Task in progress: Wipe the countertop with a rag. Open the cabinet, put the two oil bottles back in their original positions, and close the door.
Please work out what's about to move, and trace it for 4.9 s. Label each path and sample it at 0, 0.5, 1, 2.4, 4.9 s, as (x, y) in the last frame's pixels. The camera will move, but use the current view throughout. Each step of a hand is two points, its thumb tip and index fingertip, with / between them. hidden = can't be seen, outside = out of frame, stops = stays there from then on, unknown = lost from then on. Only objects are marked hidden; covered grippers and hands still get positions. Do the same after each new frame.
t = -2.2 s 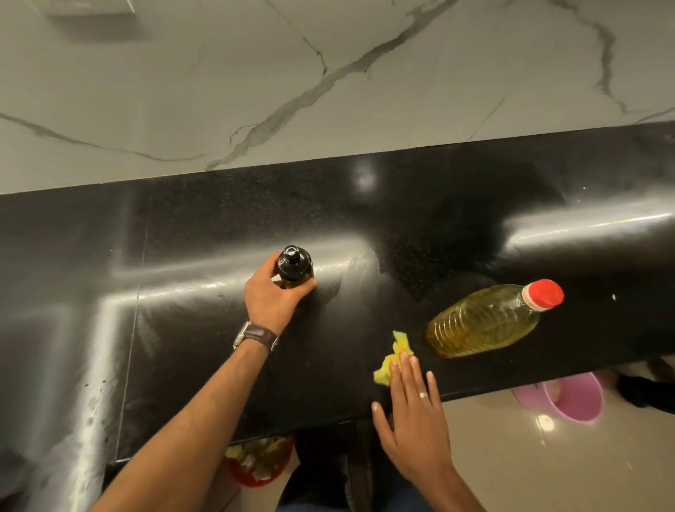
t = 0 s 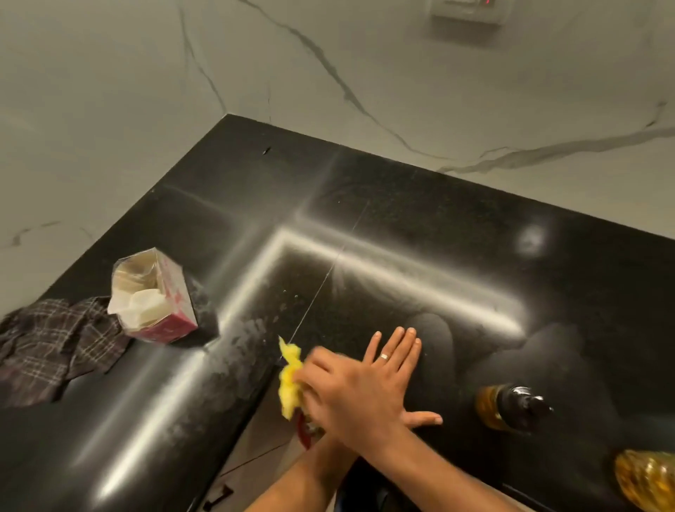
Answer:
yellow rag: (289, 378) (240, 338) stops
right hand: (311, 368)/(310, 368) (262, 367)/(253, 357) (483, 478)/(477, 457) unknown

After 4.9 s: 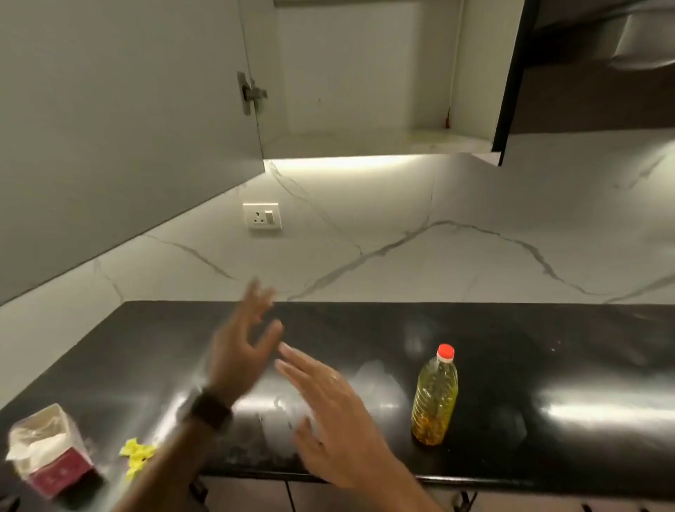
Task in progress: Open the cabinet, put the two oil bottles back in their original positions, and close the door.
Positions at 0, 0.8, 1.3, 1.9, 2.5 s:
small oil bottle with black cap: hidden (338, 416) (344, 404) (369, 251) (353, 104)
large oil bottle with red cap: (435, 397) (436, 396) (430, 385) (423, 220) (426, 55)
left hand: (298, 349)/(280, 305) (364, 425)/(329, 404) (367, 420)/(345, 397) (386, 260)/(375, 246) (370, 105)/(354, 104)
right hand: (313, 429)/(292, 370) (410, 429)/(444, 398) (406, 423)/(429, 396) (395, 274)/(417, 245) (398, 102)/(427, 81)

